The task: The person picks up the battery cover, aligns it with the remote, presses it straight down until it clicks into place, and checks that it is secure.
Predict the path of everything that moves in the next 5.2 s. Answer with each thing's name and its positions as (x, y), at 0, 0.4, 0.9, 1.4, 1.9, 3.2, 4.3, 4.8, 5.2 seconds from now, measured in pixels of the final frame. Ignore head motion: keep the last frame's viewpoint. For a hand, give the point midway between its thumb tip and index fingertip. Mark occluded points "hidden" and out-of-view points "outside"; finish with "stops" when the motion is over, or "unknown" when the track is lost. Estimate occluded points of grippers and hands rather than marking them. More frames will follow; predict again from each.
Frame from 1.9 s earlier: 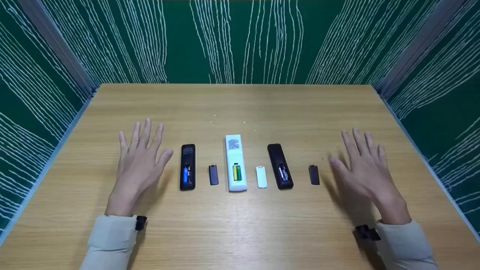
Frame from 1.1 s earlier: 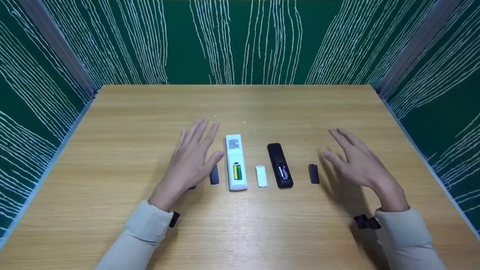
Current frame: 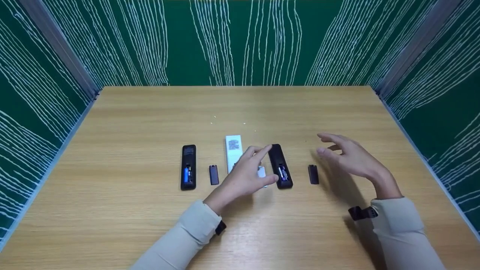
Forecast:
black battery cover: (313, 175) (313, 175) (313, 175) (313, 175) (313, 175) (313, 174) (312, 172) (308, 169) (304, 166)
left hand: (284, 158) (291, 164) (293, 167) (294, 169) (291, 170) stops
right hand: (327, 140) (323, 141) (320, 144) (319, 147) (319, 149) (319, 164) (319, 164) (317, 159) (314, 155)

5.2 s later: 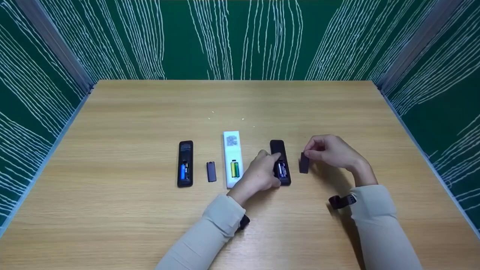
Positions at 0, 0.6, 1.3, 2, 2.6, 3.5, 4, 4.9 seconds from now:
black battery cover: (304, 163) (293, 160) (285, 164) (283, 166) stops
right hand: (314, 152) (304, 149) (296, 153) (294, 156) stops

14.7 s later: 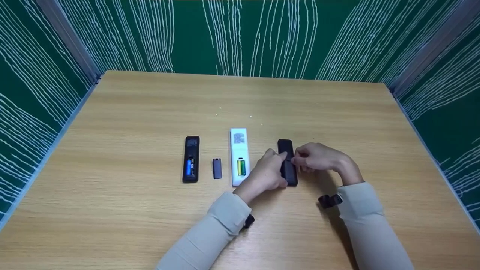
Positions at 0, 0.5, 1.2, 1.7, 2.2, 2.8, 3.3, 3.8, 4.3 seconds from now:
black remote control: (288, 163) (288, 164) (288, 163) (288, 163) (288, 163) (288, 163) (288, 163) (287, 163) (293, 172)
left hand: (295, 165) (294, 166) (295, 166) (295, 166) (294, 166) (294, 166) (294, 166) (294, 162) (279, 139)
right hand: (305, 163) (305, 166) (307, 170) (307, 172) (307, 171) (307, 168) (306, 166) (305, 160) (305, 149)

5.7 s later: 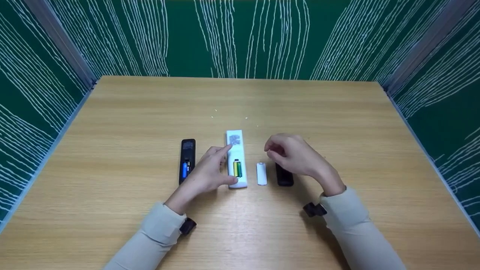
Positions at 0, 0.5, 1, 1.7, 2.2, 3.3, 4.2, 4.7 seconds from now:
right hand: (276, 151) (275, 148) (272, 150) (270, 152) (269, 154) (269, 160) (271, 164) (271, 165)

